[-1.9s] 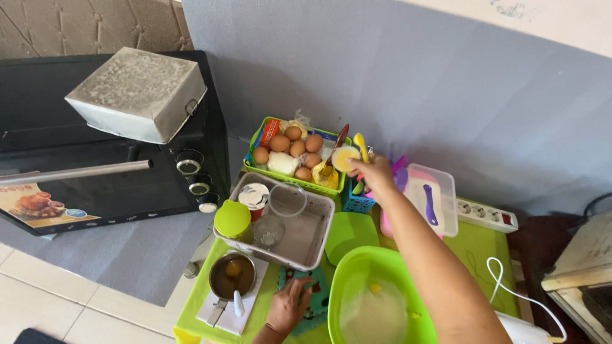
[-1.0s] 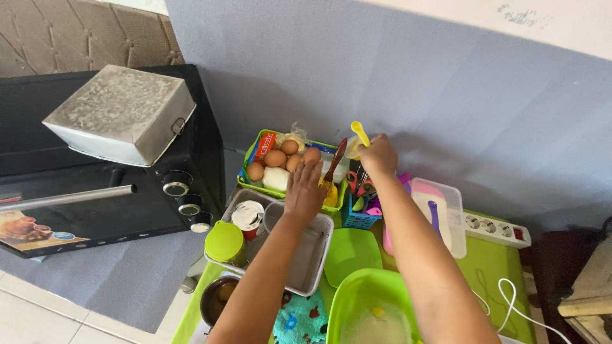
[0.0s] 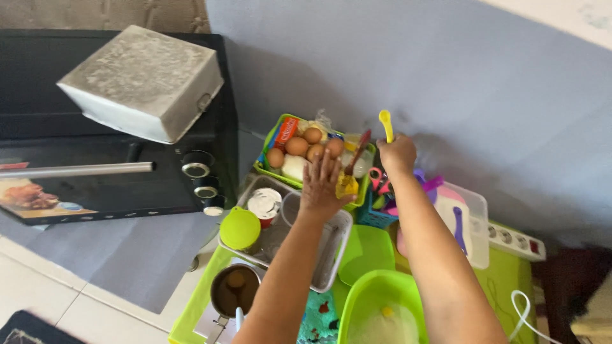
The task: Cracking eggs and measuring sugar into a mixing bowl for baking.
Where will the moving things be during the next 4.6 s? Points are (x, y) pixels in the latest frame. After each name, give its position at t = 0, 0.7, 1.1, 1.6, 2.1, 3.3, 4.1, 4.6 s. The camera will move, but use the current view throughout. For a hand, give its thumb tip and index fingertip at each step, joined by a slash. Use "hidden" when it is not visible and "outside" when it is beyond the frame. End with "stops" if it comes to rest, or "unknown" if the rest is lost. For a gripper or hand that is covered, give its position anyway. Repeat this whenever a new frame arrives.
yellow measuring spoon: (387, 127) (422, 218) (497, 232) (450, 217) (470, 218) (471, 235) stops
brown-handled pastry brush: (357, 156) (357, 156) (357, 156) (357, 156) (357, 156) hidden (338, 134) (332, 139)
left hand: (357, 196)/(339, 157) (362, 204)/(368, 192) (352, 250)/(360, 237) (345, 260)/(354, 248) (345, 261)/(353, 247) (367, 160)/(375, 149) (343, 155)/(342, 162) (343, 164)/(342, 163)
right hand: (380, 142)/(389, 143) (418, 224)/(414, 219) (488, 244)/(495, 228) (447, 223)/(451, 216) (469, 231)/(472, 228) (437, 302)/(440, 293) (388, 194)/(390, 190) (357, 170)/(359, 169)

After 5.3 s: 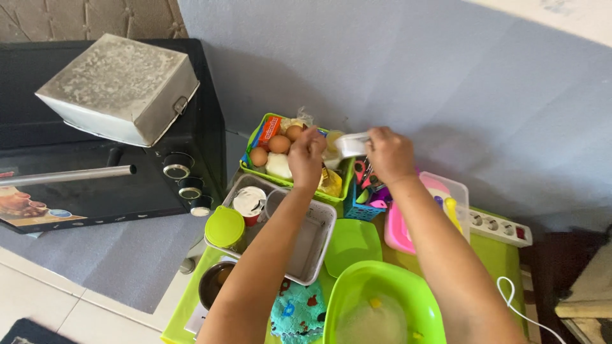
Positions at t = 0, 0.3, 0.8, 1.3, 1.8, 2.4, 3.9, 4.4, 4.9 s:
small clear lidded container of white powder: (353, 144) (373, 187) (402, 294) (390, 325) (383, 331) (375, 311) (381, 315) (376, 316) (357, 295)
brown-handled pastry brush: (316, 143) (319, 155) stops
left hand: (314, 145)/(317, 128) (344, 159)/(374, 162) (396, 263)/(405, 266) (387, 295)/(398, 297) (382, 301)/(394, 304) (370, 282)/(380, 281) (385, 289)/(395, 296) (375, 281)/(386, 286) (349, 272)/(365, 266)
right hand: (369, 141)/(370, 138) (405, 185)/(402, 181) (418, 254)/(416, 267) (399, 276)/(408, 293) (389, 278)/(398, 296) (385, 261)/(391, 275) (432, 292)/(437, 301) (423, 288)/(419, 288) (429, 223)/(438, 226)

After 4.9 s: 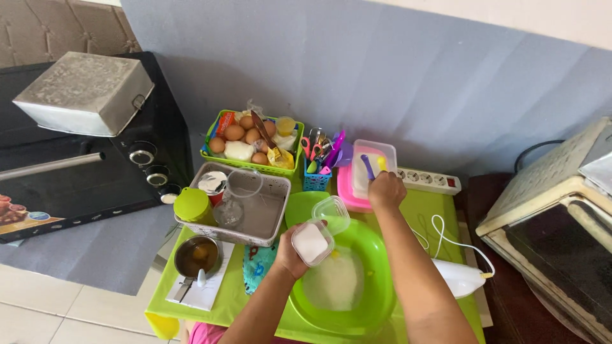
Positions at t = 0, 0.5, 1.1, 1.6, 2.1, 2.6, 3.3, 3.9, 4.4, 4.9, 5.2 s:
purple measuring spoon: (368, 167) (377, 170) (358, 256) (350, 261) (354, 263) (367, 262) (377, 236) (354, 253) (349, 254) (381, 232) (361, 251)
small clear lidded container of white powder: (312, 243) (308, 237) (331, 248) (327, 249) (323, 250) (305, 240) (311, 247) (318, 242) (321, 246) (328, 256) (326, 249)
left hand: (303, 225)/(317, 220) (296, 221)/(313, 213) (320, 229)/(334, 224) (317, 231)/(329, 227) (310, 234)/(325, 228) (291, 226)/(305, 217) (300, 228)/(315, 222) (304, 226)/(320, 218) (307, 229)/(325, 221) (321, 237)/(338, 234) (315, 232)/(326, 227)
right hand: (371, 182)/(380, 183) (382, 189)/(388, 179) (366, 266)/(365, 257) (364, 272)/(364, 263) (369, 276)/(370, 265) (381, 278)/(374, 274) (390, 258)/(386, 244) (366, 269)/(366, 268) (360, 276)/(364, 269) (368, 231)/(369, 231) (355, 250)/(357, 235)

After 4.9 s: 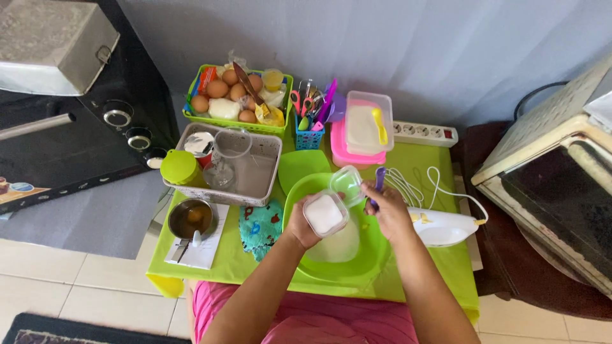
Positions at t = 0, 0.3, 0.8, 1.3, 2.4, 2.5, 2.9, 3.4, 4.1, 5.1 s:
purple measuring spoon: (378, 186) (358, 207) (319, 242) (342, 217) (353, 205) (354, 204) (365, 195) (371, 194) (377, 216) (341, 181)
small clear lidded container of white powder: (324, 214) (322, 208) (324, 205) (323, 212) (332, 207) (332, 206) (338, 206) (338, 200) (268, 83) (279, 95)
left hand: (317, 195)/(333, 192) (310, 191)/(321, 186) (309, 191)/(324, 188) (310, 196)/(329, 191) (315, 187)/(329, 179) (318, 189)/(333, 182) (327, 199)/(337, 189) (345, 205)/(334, 198) (268, 88)/(249, 75) (282, 187)/(273, 195)
right hand: (364, 186)/(364, 186) (351, 207)/(353, 191) (326, 225)/(324, 221) (328, 223)/(331, 205) (330, 221)/(340, 190) (329, 217)/(340, 187) (338, 204)/(350, 188) (345, 196)/(347, 203) (361, 224)/(359, 220) (341, 189)/(338, 185)

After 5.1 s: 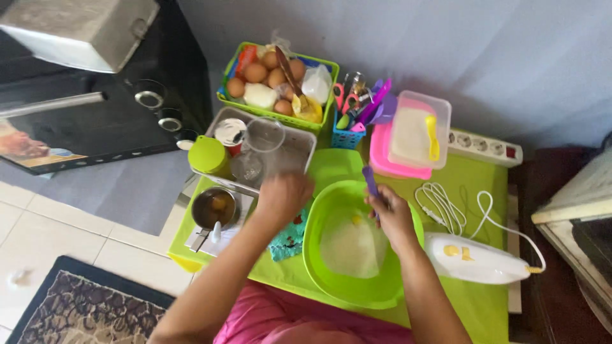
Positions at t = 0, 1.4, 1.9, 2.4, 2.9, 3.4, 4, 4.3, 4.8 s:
purple measuring spoon: (374, 188) (391, 235) (390, 231) (389, 239) (376, 227) (370, 231) (354, 225) (356, 224) (364, 123)
turquoise patterned cloth: (290, 237) (372, 223) (352, 236) (274, 226) (280, 234) stops
left hand: (309, 185)/(298, 191) (374, 221)/(370, 211) (362, 218)/(348, 206) (287, 223)/(292, 211) (374, 248)/(370, 242) (361, 245)/(361, 240) (344, 240)/(347, 236) (351, 235)/(353, 226) (299, 201)/(300, 180)
right hand: (372, 198)/(370, 191) (389, 243)/(381, 242) (394, 242)/(384, 237) (387, 243)/(379, 230) (376, 228)/(370, 221) (386, 229)/(393, 222) (392, 248)/(376, 221) (365, 216)/(360, 209) (373, 124)/(361, 118)

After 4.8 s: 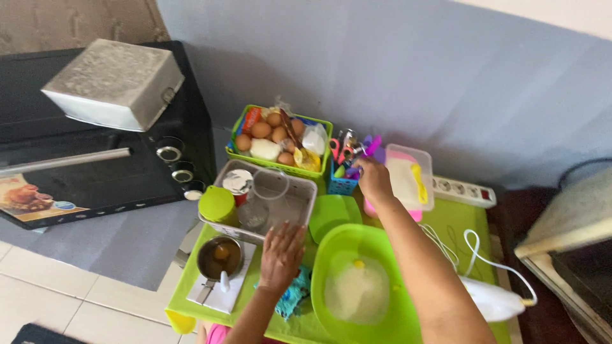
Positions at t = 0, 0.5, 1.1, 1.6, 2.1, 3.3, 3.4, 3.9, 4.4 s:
brown egg: (286, 159) (286, 159) (286, 159) (286, 159) (286, 159) (282, 153) (286, 153) (298, 127) hidden
left hand: (303, 246)/(304, 226) (305, 247)/(303, 225) (295, 192)/(294, 177) (264, 142)/(264, 126) (263, 141)/(261, 126) (264, 132)/(259, 133) (257, 135)/(258, 136) (248, 140)/(246, 145) (248, 142)/(240, 144)
right hand: (366, 173)/(355, 168) (349, 170)/(351, 164) (371, 217)/(370, 218) (389, 210)/(391, 202) (369, 191)/(374, 188) (279, 154)/(287, 146) (283, 152)/(293, 142) (312, 123)/(303, 125) (281, 135)/(291, 125)

